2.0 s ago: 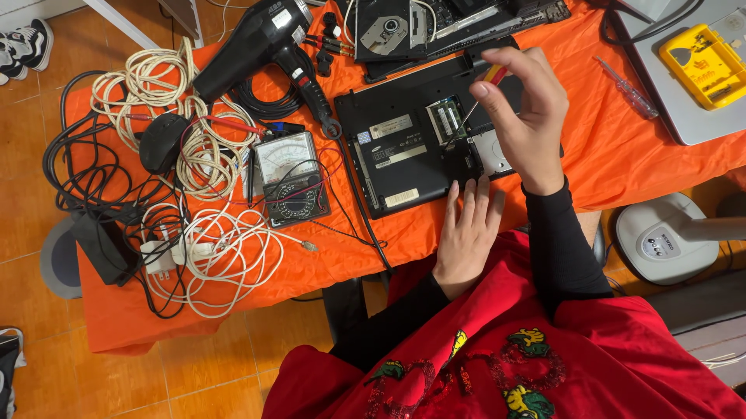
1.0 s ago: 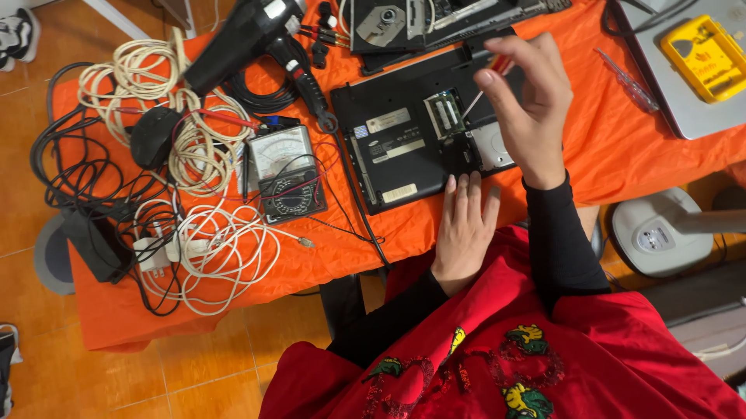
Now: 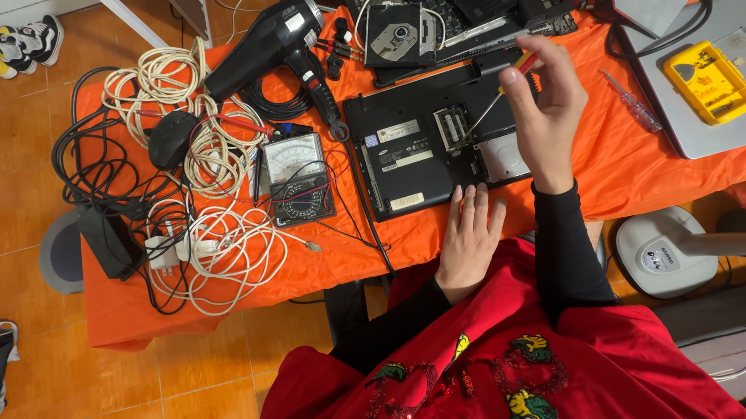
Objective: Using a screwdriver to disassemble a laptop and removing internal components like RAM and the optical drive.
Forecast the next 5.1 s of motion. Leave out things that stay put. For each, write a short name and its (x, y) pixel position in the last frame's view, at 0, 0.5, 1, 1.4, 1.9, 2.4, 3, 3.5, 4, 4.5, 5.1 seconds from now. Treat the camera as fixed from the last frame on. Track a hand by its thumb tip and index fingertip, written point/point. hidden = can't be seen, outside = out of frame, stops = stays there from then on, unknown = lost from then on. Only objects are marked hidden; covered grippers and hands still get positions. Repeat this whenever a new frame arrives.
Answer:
yellow and red screwdriver: (501, 93) (494, 94) (491, 99) (488, 103) (487, 105) (486, 107) (488, 108) (481, 110) stops
right hand: (505, 72)/(518, 41) (506, 77)/(512, 41) (497, 82)/(501, 48) (495, 90)/(495, 58) (495, 91)/(493, 62) (491, 92)/(492, 65) (482, 97)/(495, 67) (483, 96)/(485, 67) (491, 94)/(484, 68) (483, 105)/(478, 81) (479, 102)/(482, 83)

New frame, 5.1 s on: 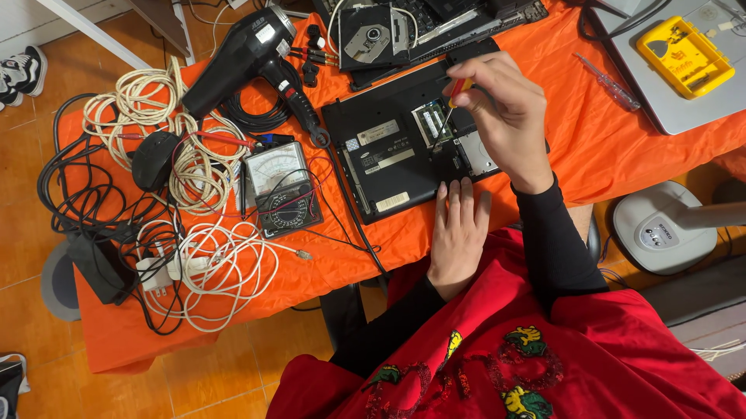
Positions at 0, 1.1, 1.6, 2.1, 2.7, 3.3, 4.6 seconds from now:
yellow and red screwdriver: (451, 107) (512, 83) (611, 117) (632, 107) (667, 91) (717, 34) (559, 63)
left hand: (478, 215)/(480, 188) (502, 243)/(497, 216) (555, 275)/(583, 273) (575, 209)/(610, 215) (644, 202)/(654, 199) (424, 189)/(390, 174) (428, 191)/(383, 170)
right hand: (451, 95)/(451, 75) (543, 58)/(565, 34) (649, 120)/(626, 122) unknown

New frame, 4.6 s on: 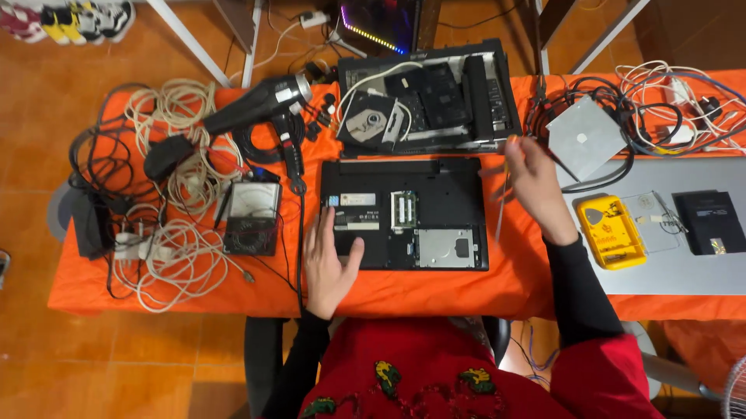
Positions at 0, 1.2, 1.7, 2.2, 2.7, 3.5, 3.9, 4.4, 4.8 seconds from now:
yellow and red screwdriver: (506, 180) (494, 141) (484, 136) (481, 132) (489, 127) (494, 132) (490, 131) (492, 136) (497, 130)
left hand: (359, 244)/(330, 212) (345, 138)/(342, 122) (340, 143)/(345, 128) (342, 144)/(345, 131) (343, 144)/(345, 131) (329, 139)/(342, 126) (328, 138)/(342, 126) (333, 140)/(346, 135) (339, 147)/(349, 134)
right hand: (509, 148)/(499, 156) (523, 139)/(516, 148) (505, 145)/(504, 142) (502, 143)/(500, 141) (504, 142)/(499, 131) (500, 143)/(488, 135) (497, 143)/(485, 137) (493, 143)/(485, 137) (499, 138)/(491, 132)

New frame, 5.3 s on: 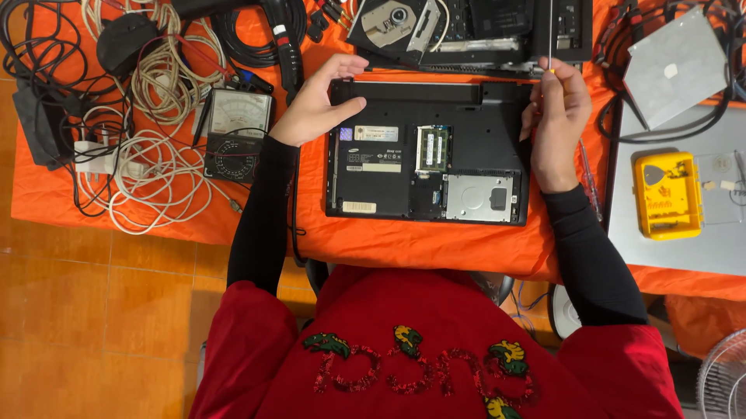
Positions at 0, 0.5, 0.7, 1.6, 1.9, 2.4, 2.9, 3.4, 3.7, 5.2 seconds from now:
yellow and red screwdriver: (550, 63) (548, 63) (548, 67) (550, 73) (547, 69) (545, 70) hidden hidden hidden (548, 85)
left hand: (363, 102)/(365, 66) (361, 105)/(366, 70) (361, 107)/(365, 71) (356, 109)/(364, 70) (362, 109)/(366, 68) (364, 99)/(358, 57) (350, 80)/(345, 53) (351, 81)/(347, 64) (350, 85)/(340, 71) unknown
right hand: (550, 72)/(541, 63) (548, 76)/(540, 66) (546, 78)/(536, 69) (549, 82)/(539, 75) (548, 81)/(539, 71) (549, 81)/(550, 62) (555, 91)/(551, 86) (542, 100)/(551, 97) (533, 98)/(545, 97) (549, 86)/(563, 78)

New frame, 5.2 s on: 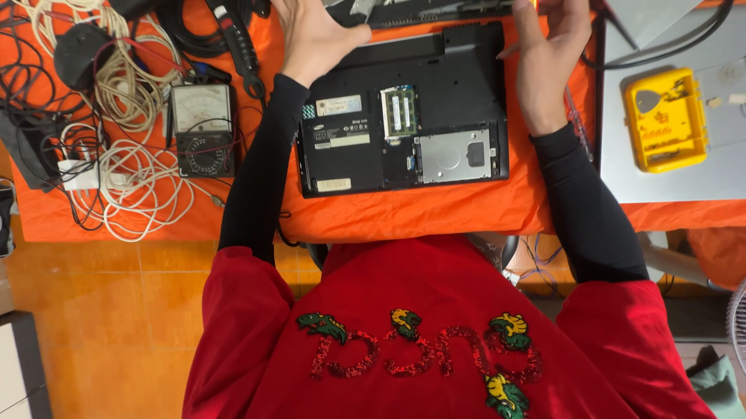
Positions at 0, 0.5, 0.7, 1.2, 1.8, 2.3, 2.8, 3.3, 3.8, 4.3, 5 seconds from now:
yellow and red screwdriver: (533, 3) (530, 55) (536, 79) (526, 79) stops
right hand: (524, 1)/outside (537, 66)/(550, 40) (546, 103)/(560, 76) (429, 34)/outside (406, 16)/(394, 10) (410, 6)/outside (411, 12)/(394, 6) (409, 18)/(392, 16) (396, 35)/(382, 24) (396, 33)/(383, 12) (394, 36)/(381, 26)

